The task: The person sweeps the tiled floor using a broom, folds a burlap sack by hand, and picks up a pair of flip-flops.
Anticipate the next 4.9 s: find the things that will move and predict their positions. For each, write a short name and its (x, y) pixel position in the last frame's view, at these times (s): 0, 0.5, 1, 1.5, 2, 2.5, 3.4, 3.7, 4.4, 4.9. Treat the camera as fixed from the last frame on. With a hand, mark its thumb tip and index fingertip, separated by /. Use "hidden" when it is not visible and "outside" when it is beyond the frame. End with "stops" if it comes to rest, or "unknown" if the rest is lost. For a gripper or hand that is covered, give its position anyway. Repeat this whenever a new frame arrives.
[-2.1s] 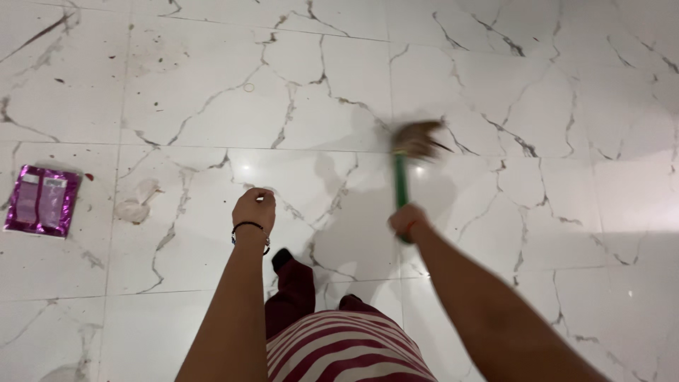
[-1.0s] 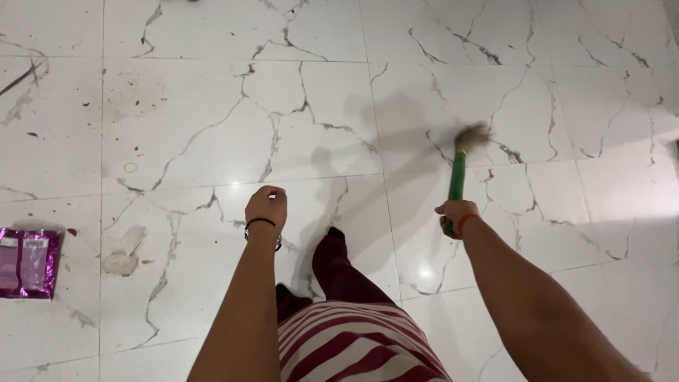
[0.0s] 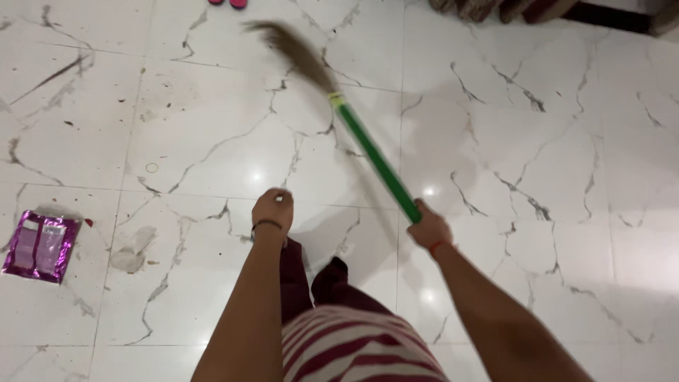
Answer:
grass broom with green handle: (346, 115) (383, 138) (187, 62) (495, 66) (434, 95) outside (595, 118) (499, 65) (533, 16) (586, 3)
left hand: (287, 195)/(288, 197) (269, 154)/(272, 157) (238, 121)/(240, 127) (324, 86)/(325, 92) (345, 66)/(346, 72) (359, 34)/(355, 43) (480, 23)/(475, 30) (451, 19)/(447, 28) outside outside
right hand: (412, 230)/(416, 199) (388, 209)/(389, 209) (326, 152)/(315, 123) (466, 137)/(471, 140) (439, 163)/(440, 165) (438, 57)/(417, 28) (548, 138)/(553, 142) (510, 125)/(508, 130) (568, 97)/(567, 101) (561, 31)/(563, 37)

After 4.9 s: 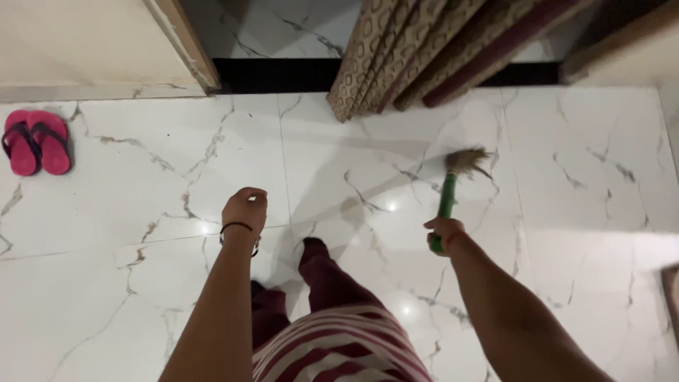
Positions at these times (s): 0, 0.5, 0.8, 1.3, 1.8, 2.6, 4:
grass broom with green handle: (450, 186) (315, 153) (212, 187) (191, 176) (72, 289) (209, 241) outside
left hand: (261, 196)/(266, 198) (202, 233)/(208, 231) (175, 274)/(180, 271) (120, 332)/(129, 324) outside outside outside
right hand: (426, 224)/(432, 226) (334, 218)/(337, 200) (279, 240)/(271, 215) (277, 243)/(277, 232) (194, 283)/(192, 274) (253, 290)/(255, 287) outside

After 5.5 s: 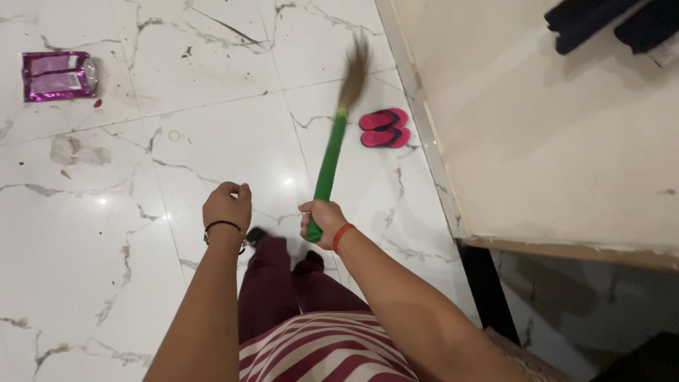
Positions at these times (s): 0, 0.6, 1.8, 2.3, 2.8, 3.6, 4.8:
grass broom with green handle: (339, 126) (268, 28) outside (307, 21) (306, 27) stops
pair of pink flip-flops: (384, 128) (384, 128) (384, 128) (384, 128) (389, 131) (390, 82) outside
left hand: (246, 187)/(242, 196) (196, 93)/(195, 106) (318, 24)/(313, 29) (350, 73)/(352, 66) (358, 90)/(356, 92) (331, 65)/(329, 66) outside
right hand: (299, 206)/(306, 208) (273, 121)/(277, 122) (379, 42)/(387, 46) (363, 84)/(367, 89) (398, 130)/(394, 147) (394, 87)/(399, 92) outside

